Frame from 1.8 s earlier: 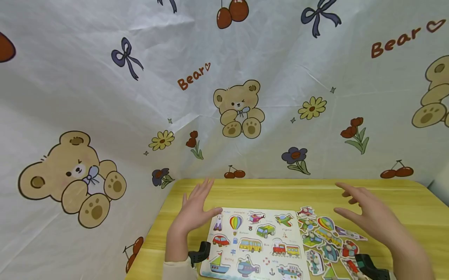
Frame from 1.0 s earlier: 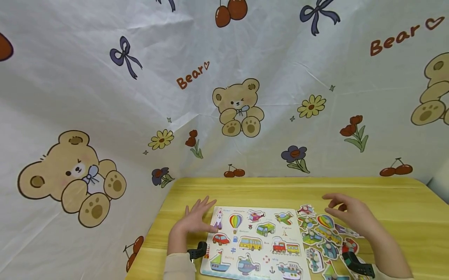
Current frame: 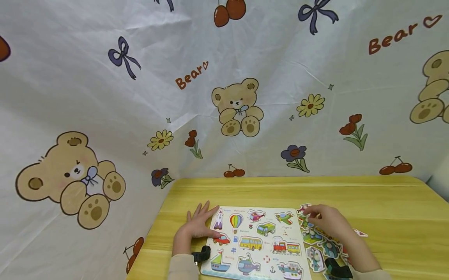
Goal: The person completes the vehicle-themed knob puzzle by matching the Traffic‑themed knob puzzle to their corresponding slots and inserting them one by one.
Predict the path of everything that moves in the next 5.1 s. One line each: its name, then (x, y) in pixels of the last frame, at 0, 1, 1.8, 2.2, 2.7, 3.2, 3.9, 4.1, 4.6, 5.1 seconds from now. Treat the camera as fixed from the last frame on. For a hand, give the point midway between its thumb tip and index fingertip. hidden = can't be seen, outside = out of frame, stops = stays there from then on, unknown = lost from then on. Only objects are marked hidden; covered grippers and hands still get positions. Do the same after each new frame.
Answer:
green airplane puzzle piece: (304, 222) (304, 222) (302, 220) (296, 216) (287, 214) (282, 213) stops
right hand: (308, 219) (308, 223) (306, 218) (302, 216) (291, 213) (287, 213) stops

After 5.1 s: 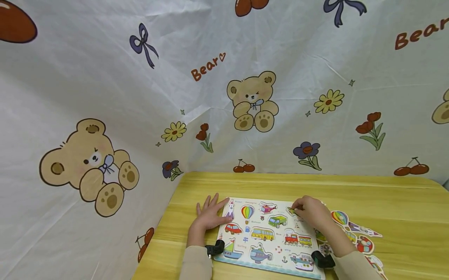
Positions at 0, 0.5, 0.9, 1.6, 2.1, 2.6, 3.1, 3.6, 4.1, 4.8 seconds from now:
pink helicopter puzzle piece: (318, 206) (318, 206) (318, 206) (318, 206) (318, 206) (318, 206) (318, 208) (319, 209) (320, 205) (307, 204)
right hand: (297, 212) (296, 211) (296, 209) (299, 206) (323, 200) (321, 205) (319, 207) (321, 208) (321, 206) (307, 206)

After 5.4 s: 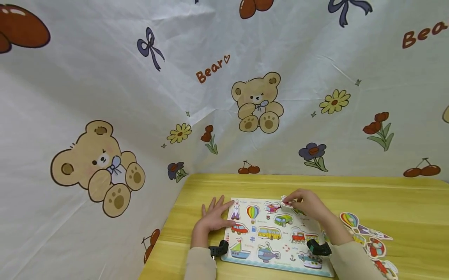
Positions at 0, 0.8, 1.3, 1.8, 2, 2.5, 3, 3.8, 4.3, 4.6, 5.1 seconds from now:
pink helicopter puzzle piece: (288, 202) (273, 207) stops
right hand: (291, 204) (277, 208) (275, 210) (275, 209) (275, 209) (275, 208) (280, 204) (316, 206) (340, 207) (346, 209) (351, 214)

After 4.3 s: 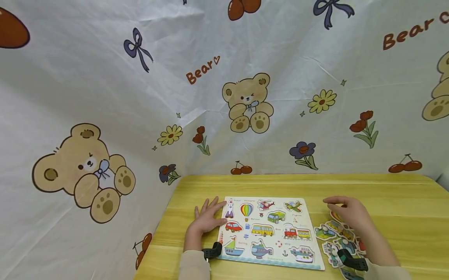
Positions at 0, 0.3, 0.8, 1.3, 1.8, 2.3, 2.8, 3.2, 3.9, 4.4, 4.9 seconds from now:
striped hot-air balloon puzzle piece: (335, 215) (335, 215) (335, 215) (337, 216) (336, 216) (336, 216) (336, 211) (332, 207) (313, 204) (291, 204) (270, 206)
right hand: (330, 204) (336, 206) (340, 210) (338, 215) (339, 217) (339, 216) (339, 211) (336, 206) (316, 204) (294, 203) (273, 206)

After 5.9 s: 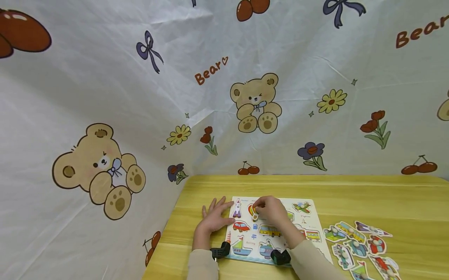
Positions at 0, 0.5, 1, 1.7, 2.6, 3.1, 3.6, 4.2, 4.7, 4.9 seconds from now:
right hand: (258, 209) (256, 210) (254, 211) (254, 209) (255, 209) (272, 208) (301, 213) (335, 214) (348, 216) (350, 221)

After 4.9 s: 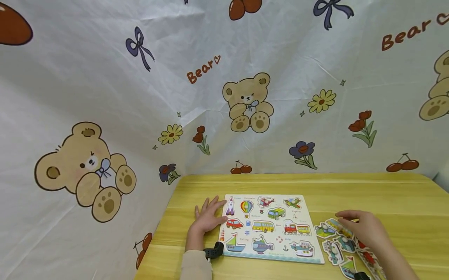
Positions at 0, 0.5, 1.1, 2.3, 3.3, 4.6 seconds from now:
yellow bus puzzle piece: (337, 226) (338, 226) (338, 227) (328, 218) (280, 218) (262, 226)
right hand: (340, 218) (339, 225) (340, 227) (329, 217) (282, 220) (264, 228)

